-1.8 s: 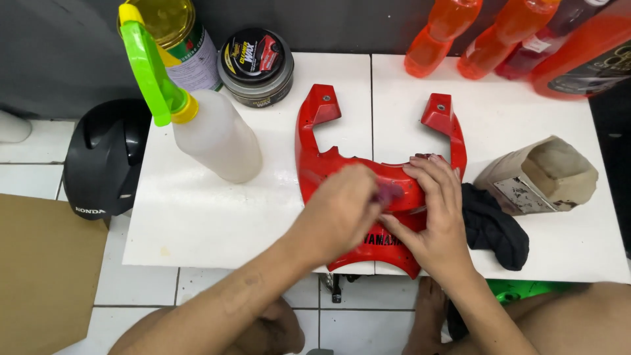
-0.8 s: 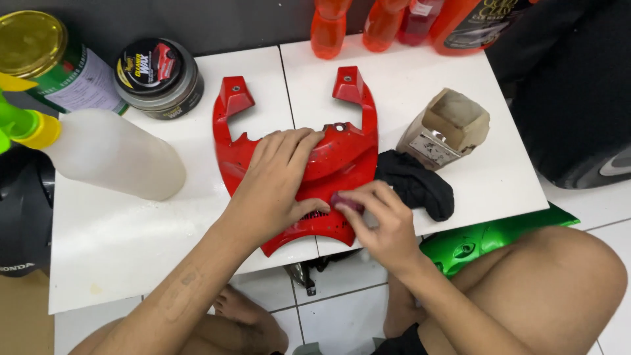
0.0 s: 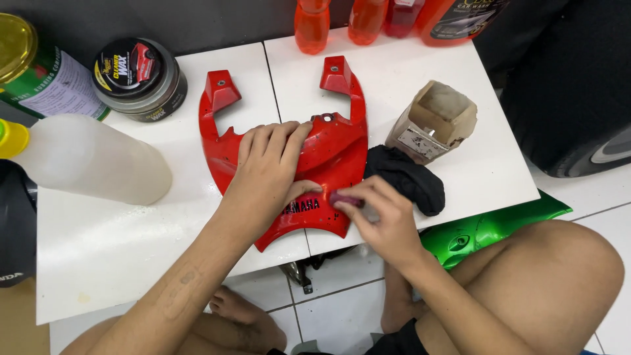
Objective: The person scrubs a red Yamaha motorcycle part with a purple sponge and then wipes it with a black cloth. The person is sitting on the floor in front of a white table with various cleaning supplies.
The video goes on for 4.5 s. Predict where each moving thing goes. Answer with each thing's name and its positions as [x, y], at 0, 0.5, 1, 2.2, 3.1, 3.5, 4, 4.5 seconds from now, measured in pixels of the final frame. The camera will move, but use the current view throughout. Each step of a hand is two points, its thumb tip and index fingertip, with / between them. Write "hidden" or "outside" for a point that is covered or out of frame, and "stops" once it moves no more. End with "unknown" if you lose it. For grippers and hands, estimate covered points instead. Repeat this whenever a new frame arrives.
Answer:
red Yamaha motorcycle panel: [290, 163] [292, 160] [292, 160] [298, 158] [305, 150] [305, 149] [303, 151] [295, 149]
purple sponge: [344, 200] [342, 203] [353, 180] [360, 179] [425, 121] hidden hidden hidden
black cloth: [407, 178] [407, 178] [407, 178] [407, 178] [407, 178] [396, 173] [365, 162] [347, 166]
left hand: [314, 189]/[309, 126] [316, 184]/[311, 125] [319, 177]/[311, 123] [318, 173]/[314, 121] [320, 169]/[315, 115] [318, 173]/[314, 115] [311, 176]/[316, 119] [308, 177]/[313, 118]
right hand: [336, 201]/[337, 192] [334, 206]/[332, 197] [345, 181]/[344, 175] [350, 179]/[349, 171] [436, 120]/[435, 109] [406, 201]/[405, 172] [363, 173]/[362, 155] [342, 168]/[340, 152]

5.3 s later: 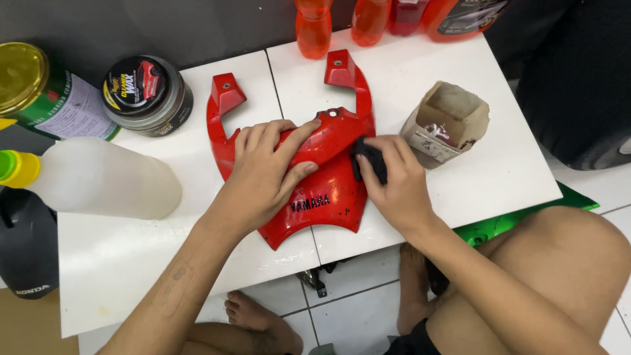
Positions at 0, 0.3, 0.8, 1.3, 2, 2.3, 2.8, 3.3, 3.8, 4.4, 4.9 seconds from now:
black cloth: [368, 161] [370, 157] [349, 171] [342, 196] [329, 205] [342, 218] [360, 207] [357, 172] [326, 175] [324, 155] [337, 170]
left hand: [314, 163]/[316, 126] [314, 162]/[316, 126] [313, 159]/[315, 124] [304, 170]/[304, 125] [295, 162]/[296, 128] [296, 161]/[296, 128] [288, 153]/[294, 126] [273, 156]/[296, 124] [304, 174]/[297, 124] [308, 184]/[295, 123] [306, 187]/[289, 138]
right hand: [362, 155]/[363, 143] [364, 154]/[363, 138] [349, 187]/[338, 175] [335, 207]/[327, 197] [323, 215]/[315, 205] [337, 224]/[326, 213] [359, 207]/[349, 189] [354, 163]/[352, 152] [325, 164]/[319, 154] [320, 147]/[311, 133] [337, 166]/[325, 149]

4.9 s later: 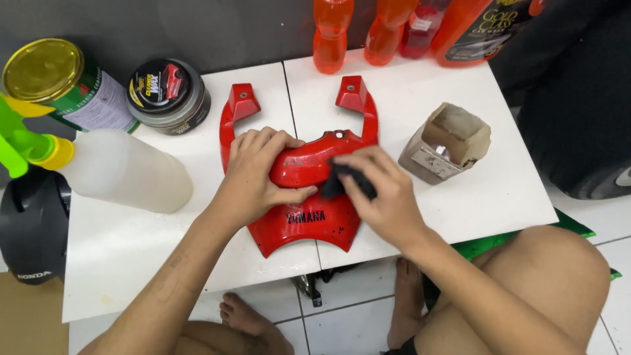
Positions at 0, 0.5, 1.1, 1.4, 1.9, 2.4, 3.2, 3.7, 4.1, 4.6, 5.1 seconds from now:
red Yamaha motorcycle panel: [302, 172] [299, 176] [291, 182] [290, 186] [290, 186] [289, 185] [298, 178] [303, 173] stops
black cloth: [346, 179] [356, 181] [372, 178] [379, 173] [377, 176] [358, 180] [360, 158] [338, 147] [322, 178] [327, 205] [328, 221]
left hand: [314, 195]/[300, 147] [305, 200]/[294, 154] [290, 207]/[283, 160] [287, 210]/[282, 163] [286, 212]/[281, 164] [290, 211]/[282, 164] [285, 209]/[285, 153] [297, 201]/[294, 145] [302, 194]/[299, 140] [305, 237]/[299, 143] [284, 168]/[297, 146]
right hand: [344, 176]/[335, 159] [353, 178]/[350, 163] [371, 171]/[368, 159] [377, 165]/[371, 153] [374, 167]/[371, 157] [352, 171]/[345, 159] [350, 162]/[349, 134] [336, 151]/[323, 131] [324, 187]/[304, 173] [327, 210]/[315, 197] [326, 239]/[313, 224]

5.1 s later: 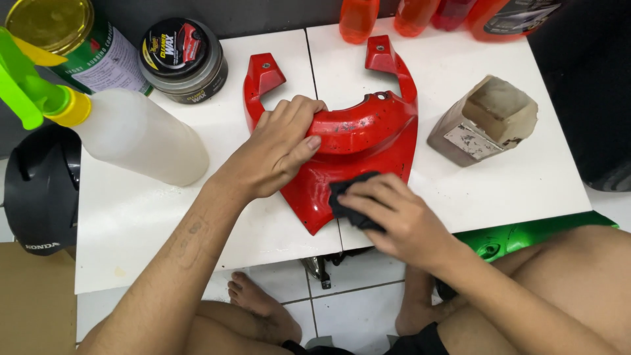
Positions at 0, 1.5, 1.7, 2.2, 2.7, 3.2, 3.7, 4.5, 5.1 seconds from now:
black cloth: [356, 199] [346, 200] [337, 201] [326, 202] [331, 192] [327, 186] [309, 182] [275, 161] [326, 140]
left hand: [318, 136]/[327, 117] [300, 144]/[304, 96] [295, 144]/[304, 99] [283, 147]/[287, 121] [277, 153]/[288, 116] [274, 169]/[285, 118] [264, 171]/[283, 120] [254, 176]/[282, 107] [290, 186]/[284, 123]
right hand: [353, 218]/[341, 201] [345, 211]/[332, 193] [336, 218]/[320, 198] [336, 213]/[314, 192] [340, 199]/[323, 179] [333, 184]/[321, 169] [321, 183]/[300, 168] [273, 182]/[260, 178] [334, 160]/[310, 139]

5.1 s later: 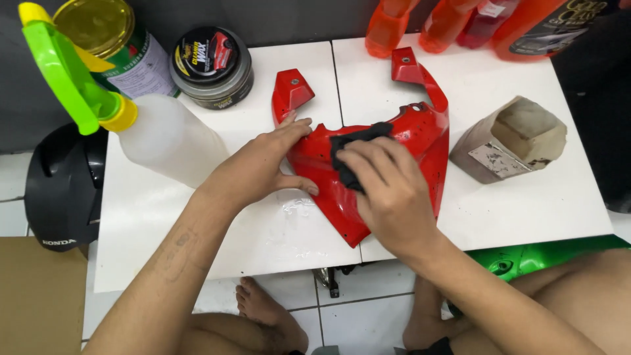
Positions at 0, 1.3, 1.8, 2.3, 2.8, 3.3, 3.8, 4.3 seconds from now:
red Yamaha motorcycle panel: [367, 154] [371, 153] [365, 151] [363, 143] [361, 140] stops
black cloth: [356, 153] [416, 194] [417, 208] [402, 212] [397, 200] [401, 185] [400, 190] [399, 192]
left hand: [315, 196]/[312, 133] [325, 175]/[314, 134] [331, 194]/[308, 133] [357, 184]/[314, 96] [358, 201]/[328, 105] stops
right hand: [362, 173]/[341, 151] [415, 204]/[410, 183] [415, 222]/[408, 201] [400, 225]/[390, 209] [398, 215]/[387, 194] [400, 201]/[392, 177] [405, 208]/[385, 190] [400, 207]/[383, 189]

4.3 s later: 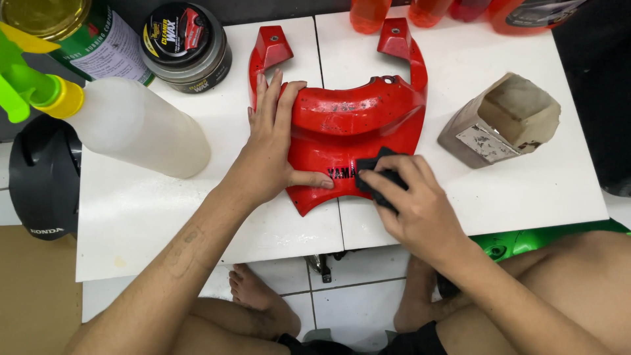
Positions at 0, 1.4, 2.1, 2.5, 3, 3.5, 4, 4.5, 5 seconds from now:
red Yamaha motorcycle panel: [338, 121] [339, 120] [337, 119] [342, 119] [341, 108] [344, 120] [344, 130] stops
black cloth: [381, 177] [343, 182] [329, 174] [357, 187] [309, 139] [271, 121] [313, 114] [360, 128] [340, 171]
left hand: [337, 187]/[301, 84] [317, 201]/[303, 85] [301, 202]/[300, 80] [373, 213]/[366, 162] [294, 151]/[294, 127] [267, 130]/[258, 106] [306, 127]/[311, 99] [363, 159]/[380, 161] [340, 192]/[353, 169]
right hand: [382, 192]/[363, 173] [358, 207]/[325, 189] [341, 192]/[330, 172] [349, 201]/[374, 150] [381, 181]/[365, 136] [385, 193]/[369, 153] [385, 203]/[372, 165] [386, 204]/[377, 177] [383, 203]/[370, 169]

